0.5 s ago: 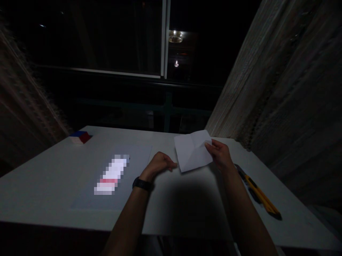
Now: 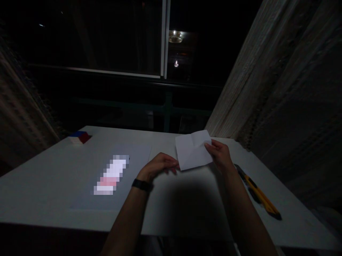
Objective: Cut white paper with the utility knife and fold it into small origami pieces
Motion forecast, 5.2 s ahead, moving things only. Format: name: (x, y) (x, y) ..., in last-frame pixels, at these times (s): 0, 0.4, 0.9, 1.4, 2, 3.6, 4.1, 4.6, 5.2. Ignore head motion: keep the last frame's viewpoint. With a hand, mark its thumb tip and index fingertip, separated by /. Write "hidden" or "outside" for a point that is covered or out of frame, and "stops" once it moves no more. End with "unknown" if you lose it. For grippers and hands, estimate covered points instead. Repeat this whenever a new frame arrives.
creased white paper square: (193, 150) (192, 144) (189, 137) (192, 138) (189, 137) (194, 137) (190, 139) (189, 152) (187, 158)
left hand: (179, 165)/(179, 168) (180, 163)/(178, 164) (179, 157)/(179, 159) (178, 156)/(178, 157) (181, 158)/(181, 160) (178, 155)/(179, 156) (179, 151)/(177, 155) (166, 143)/(173, 154) (179, 153)/(178, 154)
right hand: (206, 145)/(203, 141) (214, 145)/(206, 138) (184, 149)/(185, 160) (188, 147)/(190, 159) (185, 148)/(186, 161) (191, 146)/(193, 160) (190, 146)/(186, 149) (199, 157)/(194, 153) (197, 158)/(193, 156)

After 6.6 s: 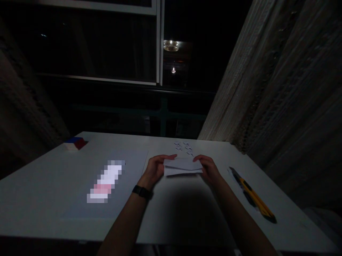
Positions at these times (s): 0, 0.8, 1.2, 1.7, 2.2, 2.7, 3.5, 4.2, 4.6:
left hand: (168, 158)/(172, 159) (179, 163)/(176, 161) (177, 160)/(176, 155) (181, 163)/(179, 157) (180, 160)/(180, 160) (181, 163)/(181, 160) (180, 163)/(180, 162) (181, 165)/(179, 160) (181, 167)/(179, 158)
right hand: (197, 163)/(196, 162) (186, 160)/(184, 163) (186, 163)/(185, 171) (187, 160)/(188, 162) (187, 160)/(186, 162) (187, 160)/(186, 158) (186, 164)/(185, 161) stops

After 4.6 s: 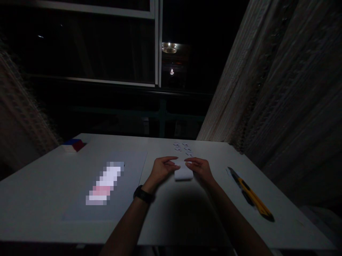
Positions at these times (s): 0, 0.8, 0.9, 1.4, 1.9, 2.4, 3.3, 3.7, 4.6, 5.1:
creased white paper square: (183, 171) (184, 172) (184, 172) (185, 172) (184, 173) (185, 173) (183, 163) (179, 169) (178, 169) (175, 168)
left hand: (180, 167)/(178, 159) (179, 166)/(179, 163) (179, 166)/(179, 163) (180, 166)/(178, 163) (179, 165)/(178, 159) (180, 166)/(180, 169) (177, 160)/(177, 162) (179, 163)/(178, 162) (176, 161)/(176, 162) (172, 159)/(170, 162)
right hand: (186, 165)/(185, 162) (186, 165)/(185, 163) (186, 165)/(185, 163) (187, 165)/(186, 163) (186, 165)/(185, 159) (186, 165)/(186, 162) (186, 162)/(191, 156) (179, 170)/(182, 160) (181, 164)/(185, 170) (177, 168)/(179, 174)

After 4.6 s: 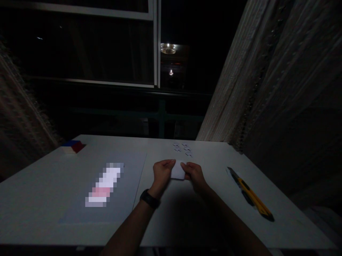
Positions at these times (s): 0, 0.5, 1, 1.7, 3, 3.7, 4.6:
creased white paper square: (178, 170) (174, 168) (178, 162) (182, 158) (182, 160) (175, 155) (182, 163)
left hand: (176, 161)/(176, 163) (171, 160)/(170, 163) (179, 164)/(178, 164) (175, 159)/(175, 156) (183, 169)/(177, 170) (180, 165)/(175, 167) (182, 173)/(178, 172)
right hand: (181, 164)/(184, 170) (176, 168)/(179, 175) (181, 164)/(184, 172) (183, 162)/(182, 168) (182, 168)/(184, 168) (192, 160)/(194, 156) (184, 172)/(185, 158)

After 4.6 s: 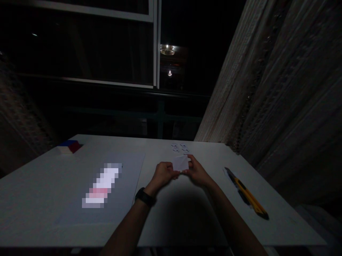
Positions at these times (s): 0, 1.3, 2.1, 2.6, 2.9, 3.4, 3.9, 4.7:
creased white paper square: (181, 164) (179, 161) (181, 159) (180, 160) (177, 158) (190, 159) (184, 162) (195, 156)
left hand: (180, 174)/(176, 173) (180, 172)/(175, 161) (181, 170)/(176, 164) (181, 171)/(175, 165) (178, 168)/(172, 163) (175, 162)/(172, 162) (178, 170)/(177, 172) (174, 167)/(173, 169)
right hand: (183, 172)/(183, 158) (183, 169)/(186, 158) (184, 168)/(188, 156) (184, 170)/(188, 155) (192, 162)/(195, 152) (190, 160)/(194, 153) (185, 163)/(188, 158) (194, 157)/(199, 150)

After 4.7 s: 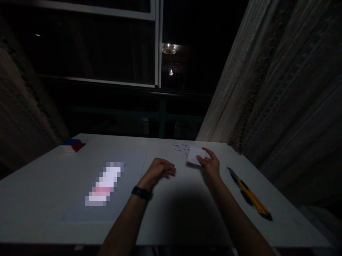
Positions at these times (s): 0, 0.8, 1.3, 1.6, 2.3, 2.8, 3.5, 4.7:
creased white paper square: (197, 156) (184, 160) (183, 163) (183, 163) (178, 164) (174, 167) (178, 164) (179, 160)
right hand: (196, 156)/(201, 149) (188, 162)/(190, 150) (187, 164)/(186, 154) (186, 164)/(186, 154) (182, 173)/(180, 162) (182, 182)/(176, 168) (180, 169)/(178, 171) (187, 162)/(185, 159)

